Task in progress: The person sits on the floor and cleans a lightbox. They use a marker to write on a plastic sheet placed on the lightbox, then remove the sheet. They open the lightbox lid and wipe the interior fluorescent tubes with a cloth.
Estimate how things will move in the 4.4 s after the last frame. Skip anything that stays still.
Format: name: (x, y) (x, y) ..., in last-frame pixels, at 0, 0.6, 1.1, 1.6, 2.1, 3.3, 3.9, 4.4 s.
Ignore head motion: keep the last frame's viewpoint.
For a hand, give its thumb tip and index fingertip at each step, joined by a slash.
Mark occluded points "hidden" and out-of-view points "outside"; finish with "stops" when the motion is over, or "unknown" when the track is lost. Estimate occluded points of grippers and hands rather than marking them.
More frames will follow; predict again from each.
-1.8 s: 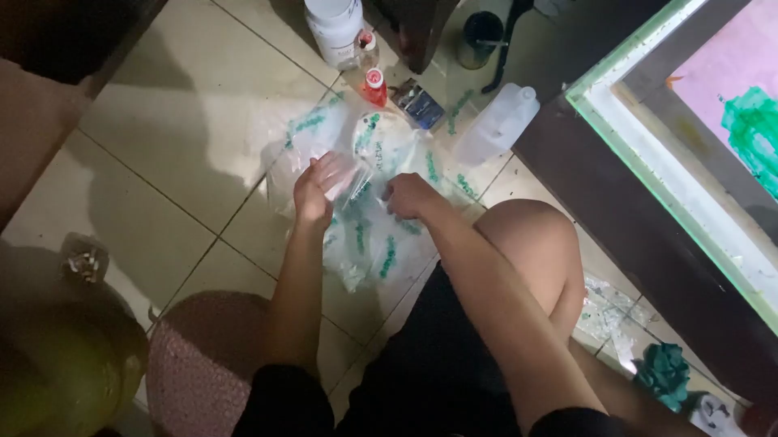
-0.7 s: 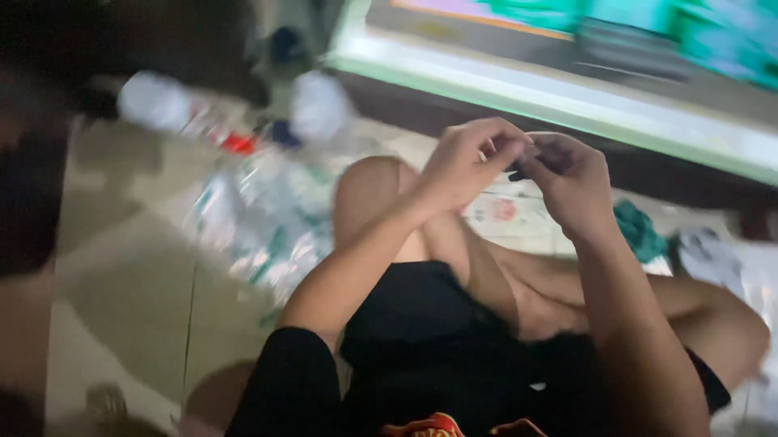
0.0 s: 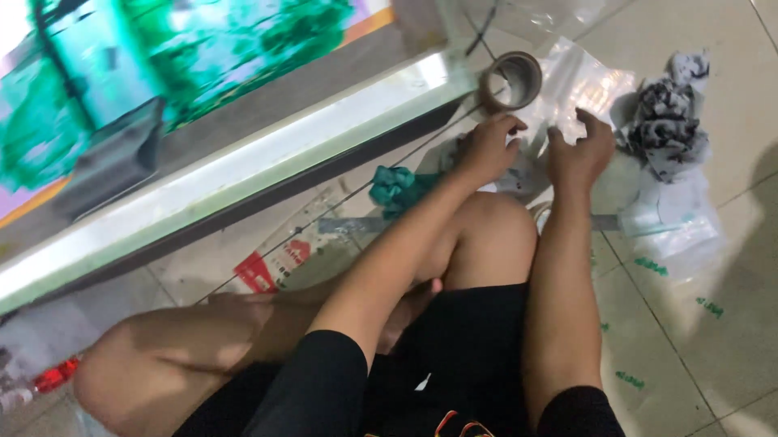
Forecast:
blank clear plastic bag: (569, 91) (573, 99) (545, 133) (576, 157) (610, 165) (278, 267) (194, 309) (236, 289)
left hand: (517, 137)/(525, 129) (542, 114)/(561, 89) (510, 148)/(520, 106) (543, 144)/(559, 112) (625, 164)/(641, 82) (219, 275)/(226, 269) (117, 284)/(143, 282) (188, 283)/(188, 285)
right hand: (554, 130)/(581, 111) (581, 100)/(581, 93) (573, 123)/(570, 116) (584, 119)/(648, 111) (665, 100)/(659, 116) (331, 280)/(323, 248) (219, 327)/(226, 326) (256, 318)/(270, 318)

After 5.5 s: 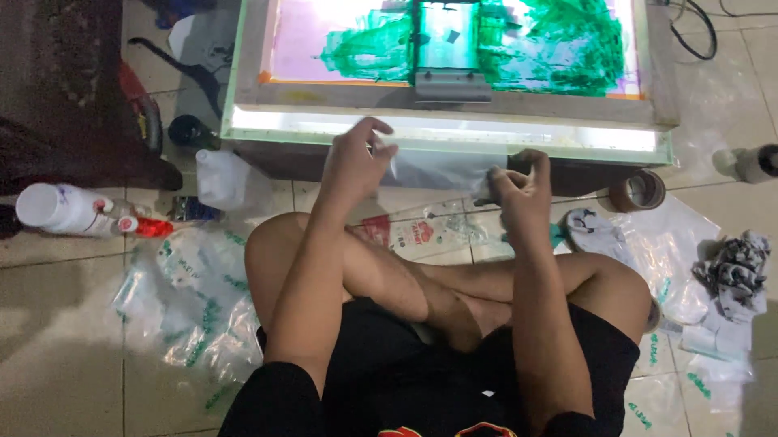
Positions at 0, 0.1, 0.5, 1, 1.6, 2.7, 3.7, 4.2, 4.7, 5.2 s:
wooden screen-printing frame with green ink: (456, 46) (456, 46) (450, 42) (452, 32) (459, 10) (457, 10) outside outside outside outside
gray squeegee: (452, 86) (452, 86) (452, 86) (452, 86) (452, 86) (448, 64) outside outside outside outside
blank clear plastic bag: (444, 170) (428, 163) (431, 160) (448, 149) outside stops
left hand: (393, 148)/(390, 132) (379, 133)/(372, 116) (389, 124)/(391, 93) (404, 117)/(401, 83) (414, 83)/(414, 37) (415, 63)/(444, 59) outside outside outside outside
right hand: (494, 168)/(516, 153) (487, 163)/(484, 153) (493, 164)/(489, 143) (508, 156)/(508, 142) (502, 118)/(531, 86) (464, 83)/(454, 56) outside outside outside outside

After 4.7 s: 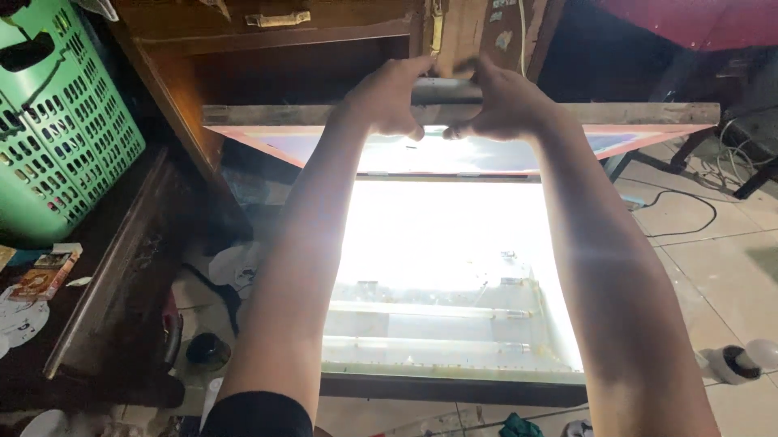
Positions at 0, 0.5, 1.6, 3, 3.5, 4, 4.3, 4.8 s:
left hand: (416, 141)/(436, 84) (420, 140)/(434, 83) (426, 125)/(432, 87) unknown
right hand: (449, 137)/(457, 74) (455, 105)/(452, 94) (429, 231)/(443, 187) (388, 283)/(410, 261) (398, 291)/(422, 269) stops

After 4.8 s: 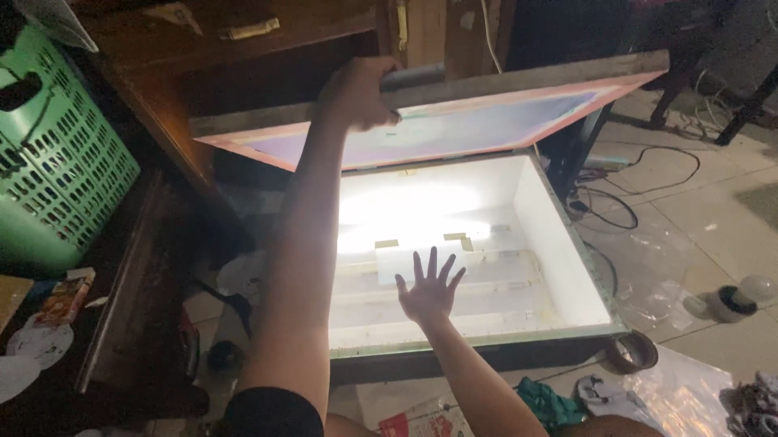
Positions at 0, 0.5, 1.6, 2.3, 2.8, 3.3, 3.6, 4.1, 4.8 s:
wooden screen-printing frame with green ink: (432, 119) (431, 123) (429, 125) (434, 209) (431, 269) (424, 252) (421, 252) (406, 252) (393, 247)
gray squeegee: (411, 76) (411, 81) (411, 80) (425, 215) (426, 290) (428, 293) (426, 291) (424, 270) (426, 240)
left hand: (394, 122)/(403, 82) (395, 126)/(402, 84) (389, 125)/(398, 87) (407, 239)/(416, 203) (406, 308)/(422, 283) (405, 316)/(425, 289) (406, 321)/(425, 291) (401, 320)/(391, 300) (397, 327)/(401, 332)
right hand: (398, 277)/(417, 252) (398, 276)/(417, 251) (395, 278)/(417, 249) (437, 254)/(440, 211) (431, 308)/(429, 283) (438, 307)/(430, 291) (437, 307)/(429, 292) (437, 279)/(417, 257) (435, 239)/(426, 238)

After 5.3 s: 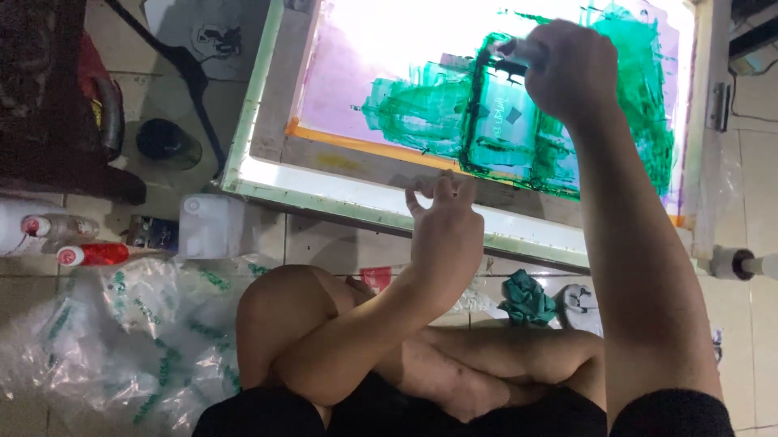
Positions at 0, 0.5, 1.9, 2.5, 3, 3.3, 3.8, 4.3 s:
wooden screen-printing frame with green ink: (492, 92) (495, 102) (510, 96) (535, 101) (517, 98) (506, 87) (513, 79) (505, 87)
gray squeegee: (529, 55) (513, 152) (523, 162) (507, 173) (511, 152) (521, 99) (528, 74) (509, 180)
left hand: (461, 236)/(460, 227) (464, 229)/(458, 226) (452, 226)/(450, 217) (451, 230)/(460, 212) (452, 227)/(463, 208) (455, 223)/(455, 210) (455, 227)/(449, 232) (455, 230)/(455, 218)
right hand: (539, 62)/(532, 58) (519, 164)/(509, 154) (531, 178)/(519, 155) (514, 188)/(508, 170) (518, 165)/(510, 148) (529, 113)/(517, 102) (545, 93)/(524, 82) (514, 193)/(498, 169)

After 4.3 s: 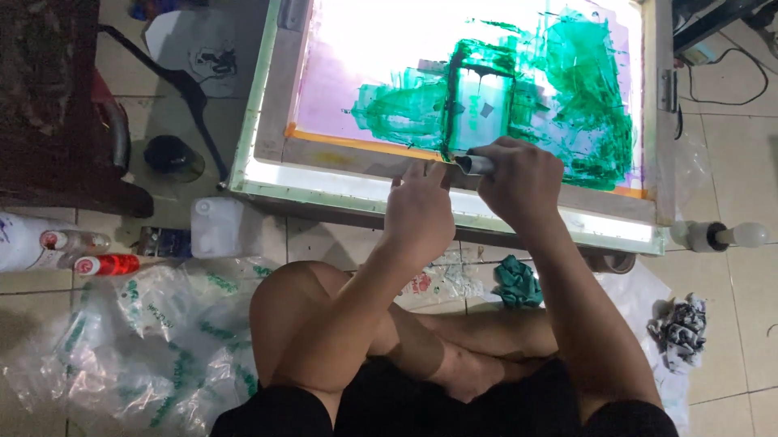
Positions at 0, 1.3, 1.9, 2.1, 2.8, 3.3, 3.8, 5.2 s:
gray squeegee: (484, 164) (490, 71) (493, 157) (489, 161) (485, 157) (487, 83) (502, 114) (489, 86)
left hand: (439, 211)/(439, 200) (444, 207)/(441, 196) (447, 208)/(442, 196) (445, 209)/(440, 199) (447, 207)/(442, 197) (455, 205)/(443, 200) (448, 209)/(442, 191) (449, 207)/(444, 199)
right hand: (490, 175)/(474, 155) (499, 80)/(487, 70) (498, 167)/(487, 149) (491, 171)/(480, 155) (493, 167)/(479, 150) (497, 94)/(483, 79) (515, 130)/(496, 104) (500, 97)/(483, 80)

